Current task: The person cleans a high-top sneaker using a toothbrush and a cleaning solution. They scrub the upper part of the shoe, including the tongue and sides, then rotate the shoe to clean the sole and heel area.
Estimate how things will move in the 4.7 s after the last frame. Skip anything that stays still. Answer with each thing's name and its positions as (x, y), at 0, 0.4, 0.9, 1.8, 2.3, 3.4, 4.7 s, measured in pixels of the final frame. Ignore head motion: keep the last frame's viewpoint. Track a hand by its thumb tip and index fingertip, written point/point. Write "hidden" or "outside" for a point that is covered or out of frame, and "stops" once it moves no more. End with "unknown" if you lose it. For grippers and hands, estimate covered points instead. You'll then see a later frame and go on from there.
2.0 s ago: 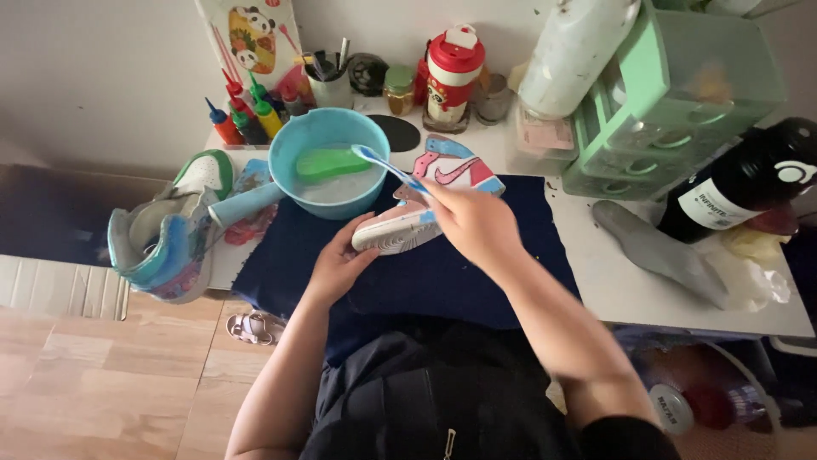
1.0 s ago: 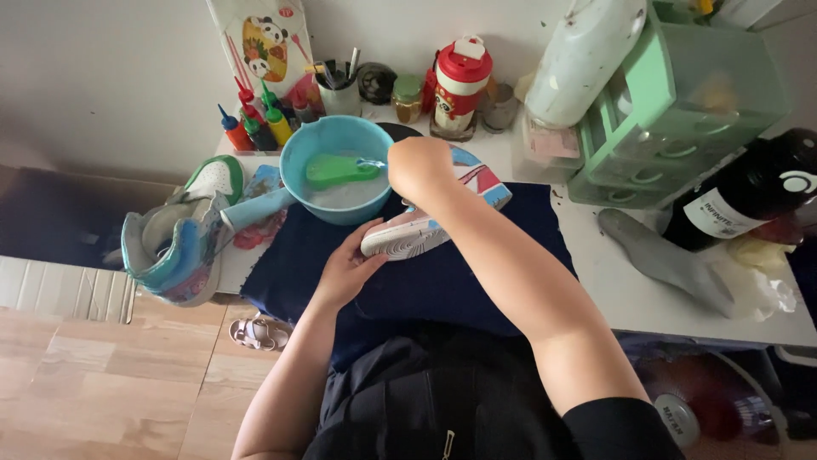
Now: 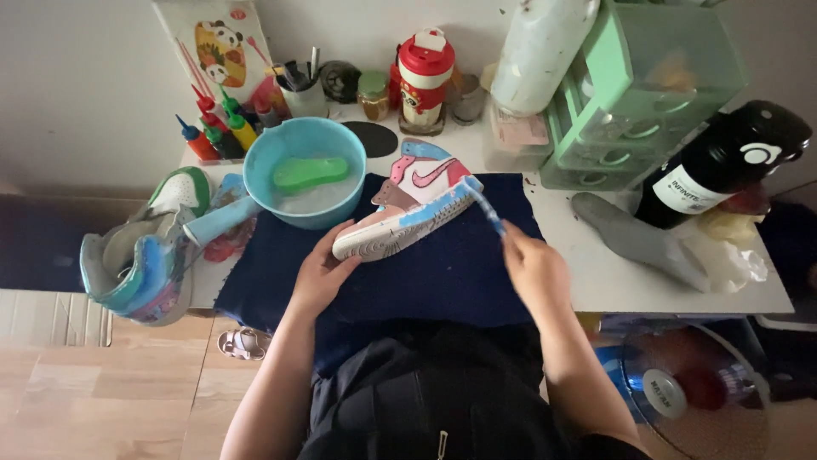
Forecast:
blue and white toothbrush: (490, 212) (485, 218) (437, 236) (459, 239) (444, 239) stops
right hand: (508, 244)/(502, 226) (501, 251)/(497, 239) (460, 271)/(457, 268) (475, 272)/(475, 267) (462, 274)/(465, 279) (470, 267)/(468, 268) (466, 271)/(466, 271)

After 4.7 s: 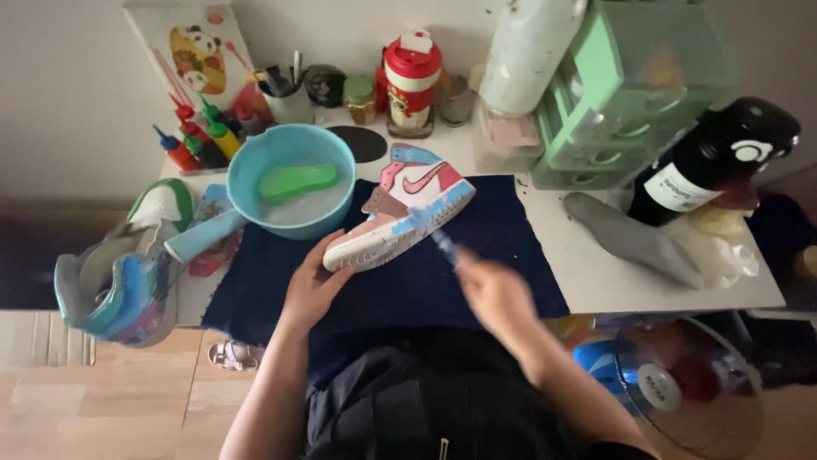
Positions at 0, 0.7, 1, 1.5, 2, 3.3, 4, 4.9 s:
pink, white and blue high-top sneaker: (405, 207) (406, 208) (410, 211) (413, 216) (416, 214) (424, 229) (422, 222) (411, 213)
blue and white toothbrush: (442, 240) (430, 256) (435, 262) (432, 283) (427, 289) (437, 283) (442, 277) (431, 259)
left hand: (352, 266)/(339, 231) (355, 271)/(342, 234) (366, 283)/(349, 245) (366, 285)/(352, 250) (365, 284)/(351, 249) (368, 291)/(364, 264) (366, 288)/(358, 256) (367, 284)/(350, 253)
right hand: (462, 277)/(461, 277) (453, 291)/(446, 277) (458, 299)/(448, 280) (460, 314)/(453, 302) (458, 321)/(449, 304) (458, 312)/(457, 307) (466, 309)/(464, 301) (454, 292)/(451, 285)

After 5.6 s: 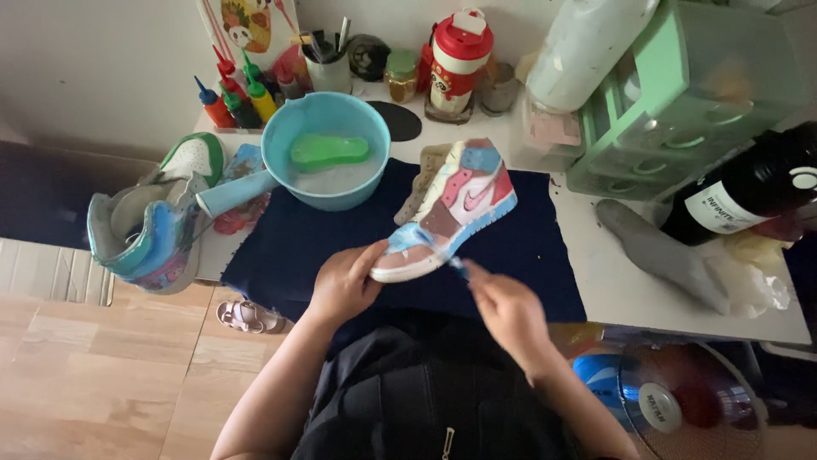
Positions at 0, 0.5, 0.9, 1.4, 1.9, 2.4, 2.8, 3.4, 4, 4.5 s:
pink, white and blue high-top sneaker: (452, 212) (449, 208) (447, 205) (441, 200) (446, 207) (443, 201) (443, 203) (443, 204) (437, 201) (438, 199)
blue and white toothbrush: (448, 257) (496, 221) (484, 236) (478, 235) (511, 224) (480, 239) (503, 232) (512, 218) (509, 207) (486, 224)
left hand: (386, 270)/(385, 240) (385, 267)/(382, 238) (384, 267)/(380, 237) (381, 265)/(375, 233) (386, 268)/(381, 236) (381, 264)/(376, 232) (380, 266)/(377, 234) (380, 268)/(379, 235) (379, 265)/(372, 231) (381, 264)/(371, 229)
right hand: (472, 289)/(471, 283) (512, 260)/(508, 245) (498, 269)/(501, 270) (501, 271)/(507, 276) (526, 262)/(522, 248) (494, 275)/(493, 271) (521, 264)/(515, 247) (524, 253)/(520, 246) (522, 242)/(515, 224) (504, 259)/(497, 249)

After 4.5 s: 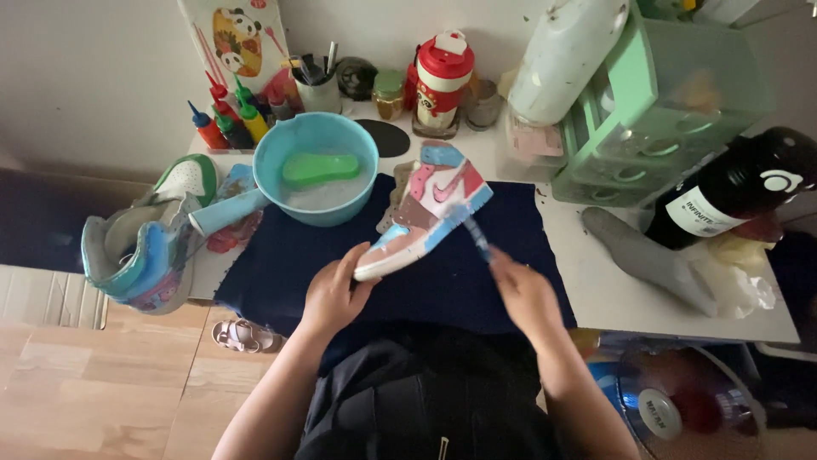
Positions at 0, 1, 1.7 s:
blue and white toothbrush: (476, 235) (497, 215) (500, 214)
right hand: (495, 268)/(489, 259) (511, 251)/(509, 245) (514, 248)/(508, 236)

